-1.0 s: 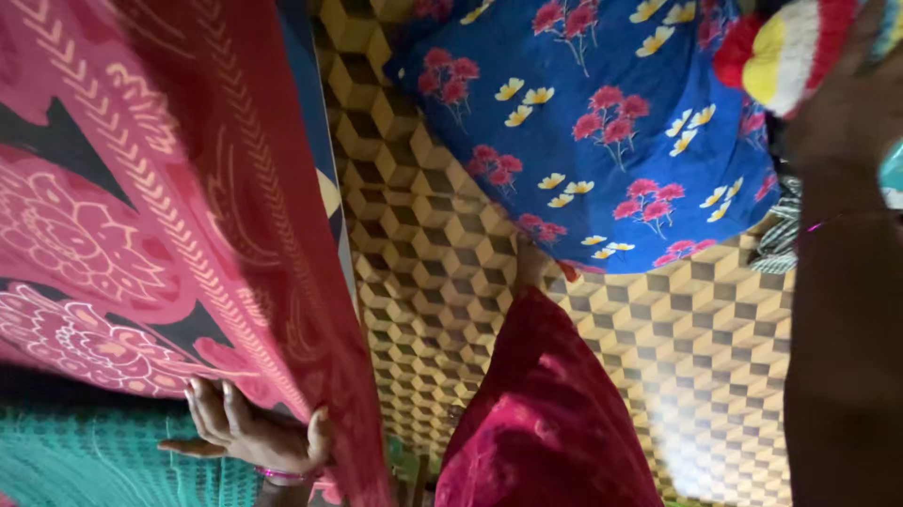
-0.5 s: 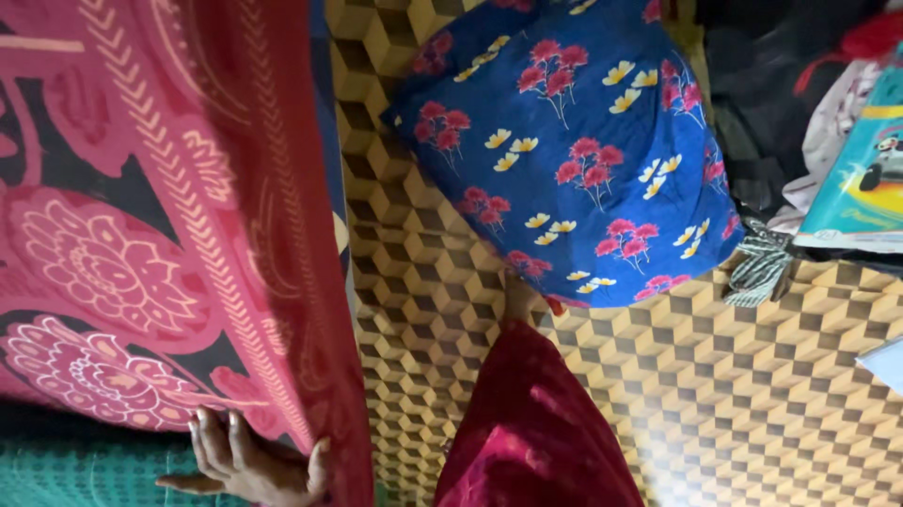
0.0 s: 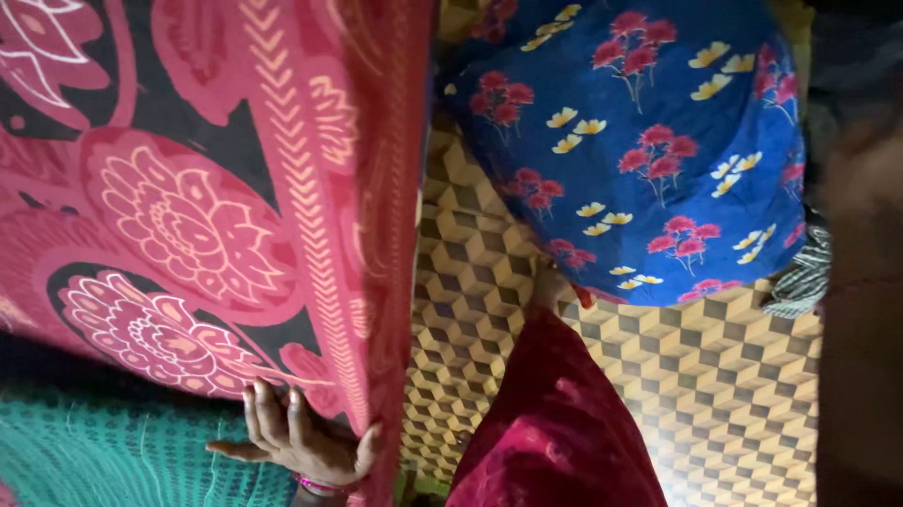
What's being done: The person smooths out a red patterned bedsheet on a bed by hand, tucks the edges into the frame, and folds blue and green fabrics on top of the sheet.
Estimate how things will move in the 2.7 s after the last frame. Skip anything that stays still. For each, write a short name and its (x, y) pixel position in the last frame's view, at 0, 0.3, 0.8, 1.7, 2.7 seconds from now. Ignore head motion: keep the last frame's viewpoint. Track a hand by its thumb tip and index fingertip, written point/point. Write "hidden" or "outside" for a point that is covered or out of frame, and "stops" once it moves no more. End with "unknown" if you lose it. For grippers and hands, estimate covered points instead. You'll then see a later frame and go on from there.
blue floral pillow: (635, 152) (630, 151) (625, 158) hidden outside
left hand: (372, 421)/(292, 389) (368, 421)/(287, 392) (373, 418)/(293, 376) outside outside
right hand: (829, 141)/(880, 103) (736, 153)/(790, 118) (724, 179)/(730, 175) outside unknown

